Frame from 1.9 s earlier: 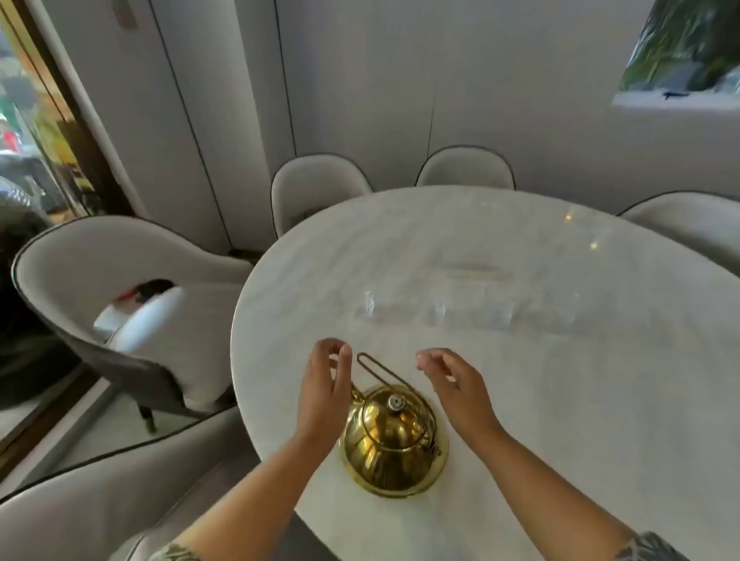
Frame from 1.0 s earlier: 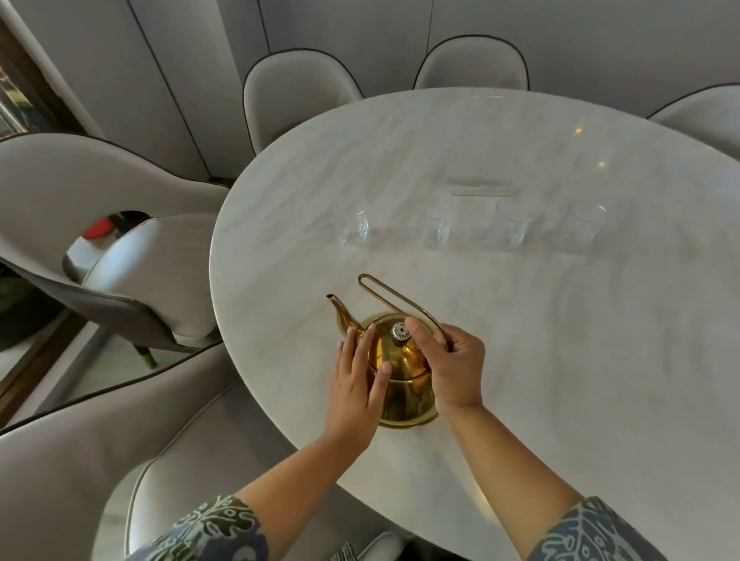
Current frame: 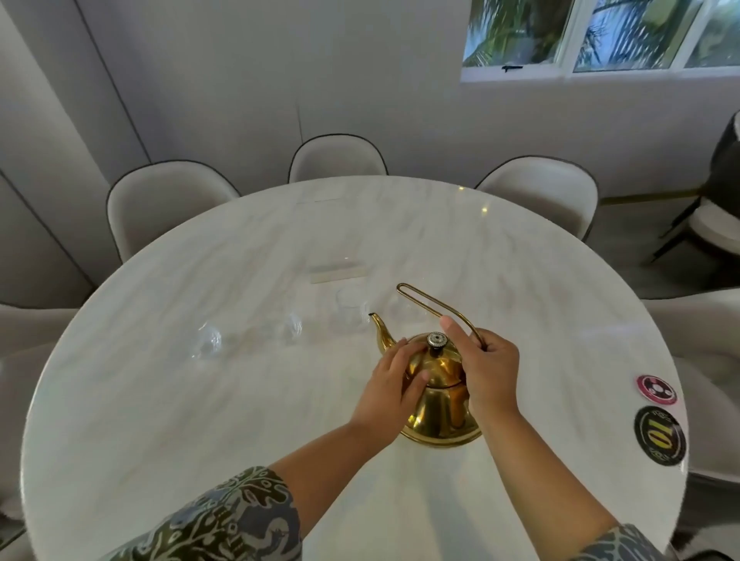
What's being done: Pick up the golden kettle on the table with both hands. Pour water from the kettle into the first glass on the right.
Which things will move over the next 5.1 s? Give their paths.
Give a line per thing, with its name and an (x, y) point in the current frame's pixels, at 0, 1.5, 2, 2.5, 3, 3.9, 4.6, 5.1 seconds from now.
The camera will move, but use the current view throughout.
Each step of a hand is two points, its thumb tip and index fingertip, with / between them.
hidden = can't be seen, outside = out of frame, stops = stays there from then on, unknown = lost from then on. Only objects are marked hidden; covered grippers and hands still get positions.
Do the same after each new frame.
golden kettle: (438, 387) (465, 308) (466, 303) (466, 299) (470, 293) (472, 291) (470, 291) (465, 303)
left hand: (427, 368)/(424, 341) (456, 290)/(457, 280) (454, 283)/(456, 277) (450, 278)/(452, 272) (451, 273)/(453, 267) (451, 270)/(453, 264) (453, 272)/(454, 266) (460, 286)/(459, 277)
right hand: (443, 319)/(468, 361) (452, 238)/(476, 269) (443, 235)/(468, 258) (435, 232)/(462, 252) (431, 229)/(457, 247) (426, 225)/(453, 230) (429, 228)/(456, 243) (454, 236)/(482, 262)

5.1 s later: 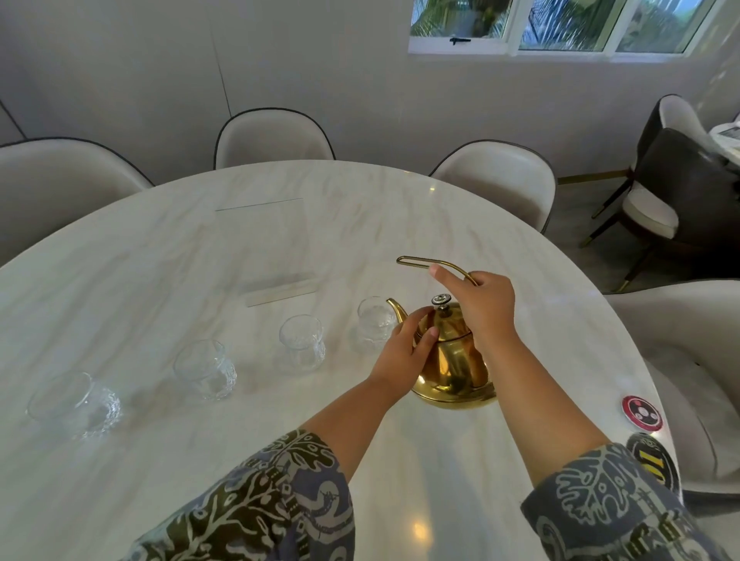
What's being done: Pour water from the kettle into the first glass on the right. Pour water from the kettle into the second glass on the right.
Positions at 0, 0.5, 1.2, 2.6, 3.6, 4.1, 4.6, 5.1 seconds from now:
golden kettle: (450, 354) (438, 376) (371, 389) (364, 366) (368, 355) (369, 356) (371, 359) (367, 368)
left hand: (438, 325)/(434, 308) (424, 345)/(424, 319) (352, 359)/(354, 329) (334, 337)/(338, 319) (334, 332)/(338, 314) (336, 331)/(338, 312) (337, 334)/(341, 315) (339, 340)/(342, 320)
right hand: (431, 263)/(469, 299) (438, 288)/(468, 333) (340, 281)/(386, 323) (303, 269)/(341, 291) (295, 263)/(332, 280) (295, 263)/(337, 279) (301, 264)/(341, 280) (307, 272)/(348, 294)

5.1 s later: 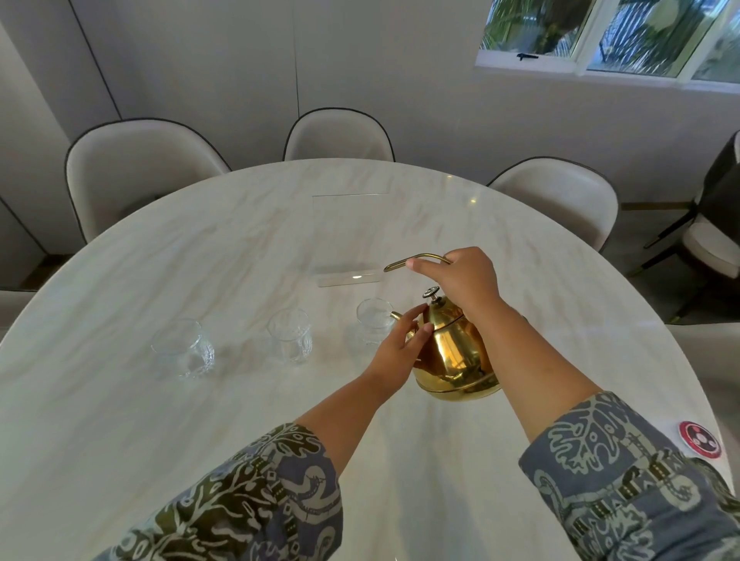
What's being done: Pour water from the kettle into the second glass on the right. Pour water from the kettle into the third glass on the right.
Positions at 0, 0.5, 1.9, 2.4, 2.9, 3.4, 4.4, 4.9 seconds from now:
golden kettle: (453, 348) (451, 361) (350, 375) (348, 357) (353, 351) (354, 347) (350, 341) (350, 338)
left hand: (429, 320)/(428, 305) (434, 333)/(432, 312) (325, 349)/(329, 321) (318, 333)/(323, 310) (321, 329)/(325, 307) (319, 325)/(324, 305) (313, 320)/(316, 300) (313, 318)/(317, 298)
right hand: (409, 256)/(444, 280) (433, 266)/(471, 301) (313, 269)/(354, 303) (297, 259)/(337, 284) (297, 256)/(338, 273) (290, 254)/(330, 273) (279, 251)/(315, 263) (279, 250)/(318, 252)

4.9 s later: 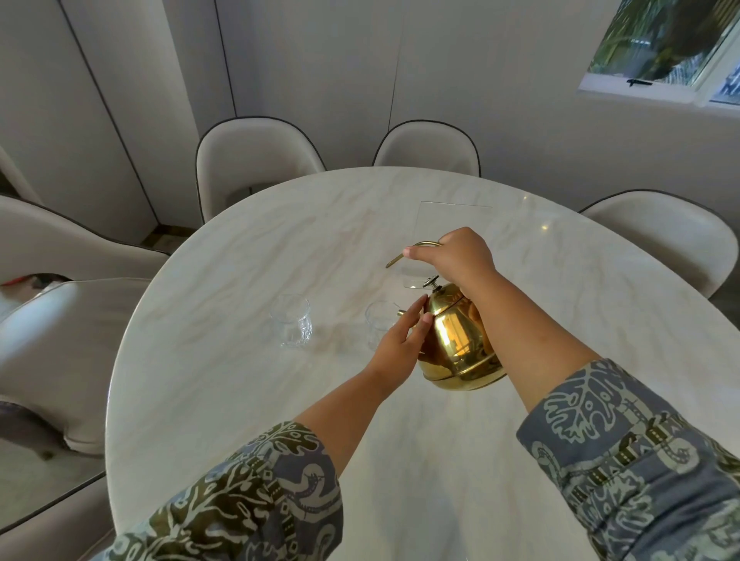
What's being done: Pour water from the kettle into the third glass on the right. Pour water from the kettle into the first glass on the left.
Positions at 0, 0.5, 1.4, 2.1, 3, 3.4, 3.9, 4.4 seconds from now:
golden kettle: (459, 337) (461, 338) (453, 373) (440, 400) (341, 366) (326, 354) (328, 346) (331, 336)
left hand: (428, 311)/(428, 294) (428, 312)/(430, 295) (436, 342)/(436, 317) (420, 369)/(414, 331) (321, 335)/(325, 309) (306, 325)/(313, 305) (303, 316)/(311, 299) (299, 310)/(308, 293)
right hand: (404, 245)/(442, 252) (404, 244)/(436, 253) (453, 279)/(476, 324) (445, 299)/(467, 350) (313, 261)/(350, 299) (293, 255)/(325, 286) (285, 249)/(315, 274) (280, 244)/(311, 259)

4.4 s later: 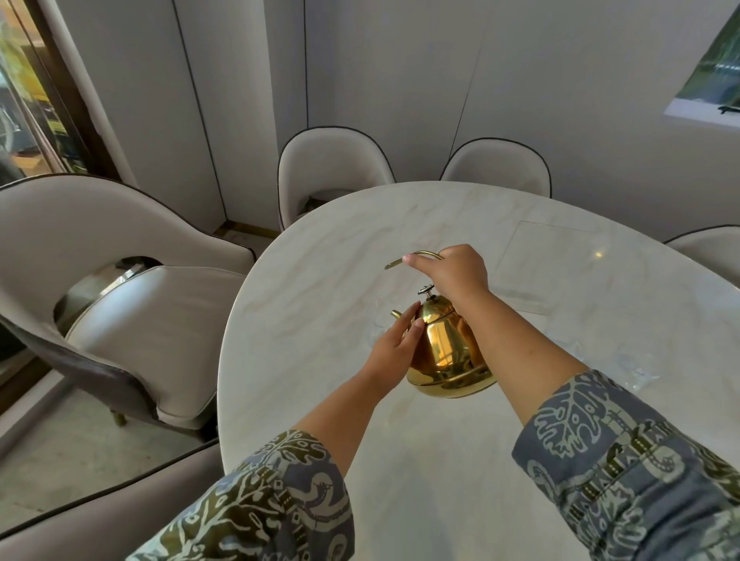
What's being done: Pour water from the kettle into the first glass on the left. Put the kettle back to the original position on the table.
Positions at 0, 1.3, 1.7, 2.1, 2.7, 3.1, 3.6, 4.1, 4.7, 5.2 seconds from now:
golden kettle: (449, 346) (455, 332) (458, 329) (459, 328) (462, 328) (463, 331) (463, 350) (467, 377) (517, 527) outside
left hand: (419, 317)/(421, 302) (425, 308)/(422, 294) (428, 306)/(423, 291) (429, 306)/(424, 291) (431, 306)/(426, 291) (431, 309)/(426, 293) (437, 323)/(436, 301) (440, 345)/(443, 315) (472, 463)/(457, 408) outside/(433, 512)
right hand: (406, 252)/(438, 270) (396, 248)/(436, 254) (398, 248)/(438, 253) (396, 248)/(437, 249) (397, 248)/(438, 251) (400, 249)/(439, 255) (430, 255)/(461, 285) (465, 289)/(484, 328) (514, 416)/(528, 457) (476, 549)/outside

